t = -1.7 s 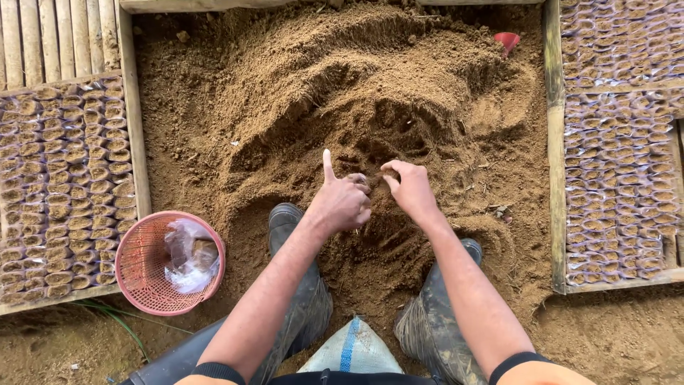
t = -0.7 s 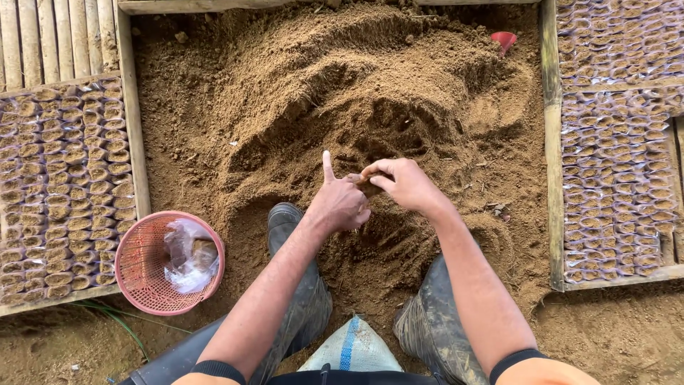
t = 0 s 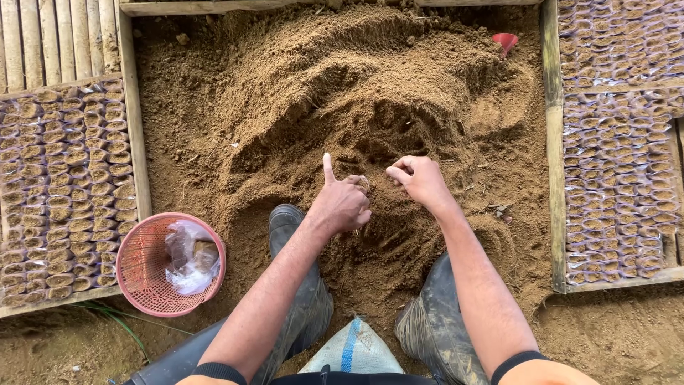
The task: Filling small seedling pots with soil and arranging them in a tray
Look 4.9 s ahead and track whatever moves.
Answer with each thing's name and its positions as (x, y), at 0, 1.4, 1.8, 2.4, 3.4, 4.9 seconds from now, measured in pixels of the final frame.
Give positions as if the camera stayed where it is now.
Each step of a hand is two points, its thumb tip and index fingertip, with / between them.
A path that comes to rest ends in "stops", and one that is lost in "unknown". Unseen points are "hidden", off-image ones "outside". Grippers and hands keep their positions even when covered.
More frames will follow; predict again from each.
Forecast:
right hand: (389, 172)/(392, 175) (387, 178)/(391, 179) (387, 179)/(388, 175) (381, 181)/(385, 184) (392, 166)/(393, 182) (381, 189)/(375, 179)

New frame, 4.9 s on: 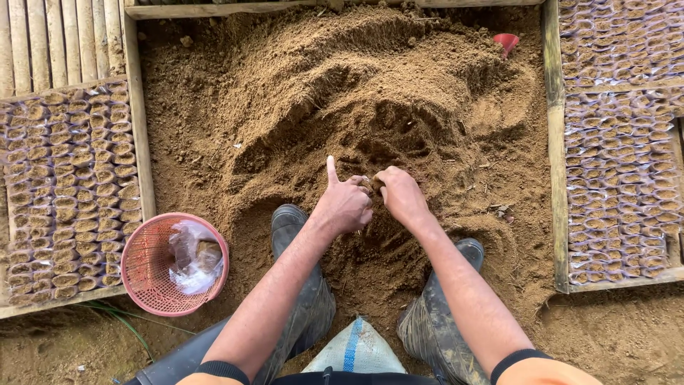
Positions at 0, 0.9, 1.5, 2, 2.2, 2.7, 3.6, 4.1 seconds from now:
right hand: (383, 189)/(378, 180) (384, 200)/(379, 181) (391, 183)/(388, 166) (366, 179)/(366, 178) (366, 177)/(365, 178) (431, 149)/(434, 134) (376, 198)/(364, 187) (376, 208)/(370, 180)

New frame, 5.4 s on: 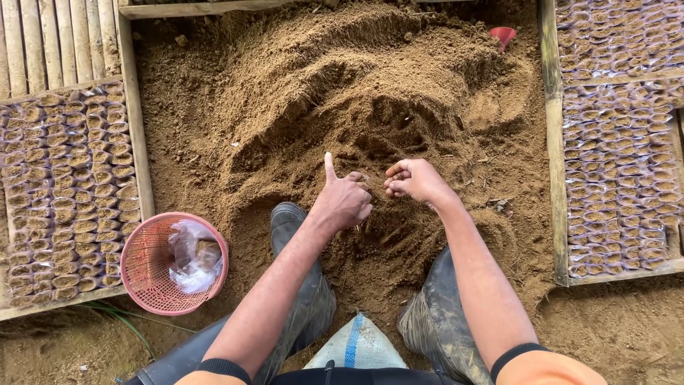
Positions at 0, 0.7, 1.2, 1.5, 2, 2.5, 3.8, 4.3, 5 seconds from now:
right hand: (392, 186)/(390, 175) (383, 174)/(384, 175) (396, 161)/(398, 171) (392, 168)/(395, 178) (383, 180)/(381, 176) (377, 165)/(383, 179) (368, 176)/(371, 175) (359, 177)/(375, 193) (382, 187)/(379, 180)

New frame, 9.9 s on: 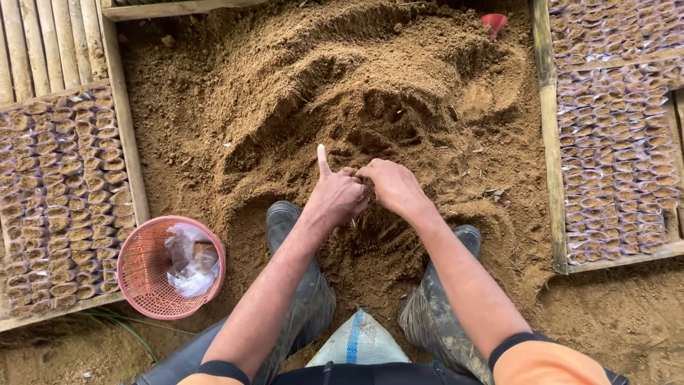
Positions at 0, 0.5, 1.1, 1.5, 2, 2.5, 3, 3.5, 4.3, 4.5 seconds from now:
small clear plastic seedling bag: (364, 182) (358, 175) (351, 156) (353, 157) (350, 154) (348, 156) (345, 156) stops
left hand: (362, 193)/(356, 192) (347, 161)/(343, 170) (335, 132)/(361, 144) (335, 128)/(362, 136) (331, 130)/(359, 137) (329, 131)/(357, 138) (324, 136)/(353, 139) (314, 140)/(347, 141) (328, 142)/(349, 143) (328, 144)/(350, 144)
right hand: (383, 188)/(362, 179) (371, 177)/(365, 177) (360, 164)/(357, 163) (370, 150)/(352, 140) (370, 153)/(350, 140) (369, 158)/(347, 146) (366, 159)/(346, 142) (362, 164)/(342, 150) stops

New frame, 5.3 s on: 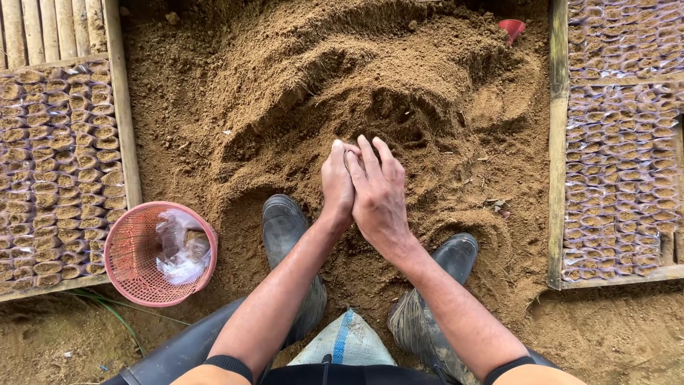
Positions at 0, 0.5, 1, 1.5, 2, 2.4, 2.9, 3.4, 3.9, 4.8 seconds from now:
left hand: (338, 145)/(362, 156) (334, 143)/(365, 154) (331, 145)/(354, 147) (332, 144)/(356, 152) (332, 145)/(360, 154) (336, 150)/(360, 161) (335, 149)/(357, 157) (327, 153)/(357, 160) (328, 148)/(360, 154) (328, 152)/(351, 139)
right hand: (366, 177)/(349, 154) (360, 173)/(348, 154) (359, 181)/(348, 167) (360, 172)/(353, 171) (379, 180)/(354, 168) (381, 181)/(358, 182) (376, 172)/(352, 170) (369, 181)/(349, 167) (377, 173)/(352, 157) (401, 168)/(374, 146)

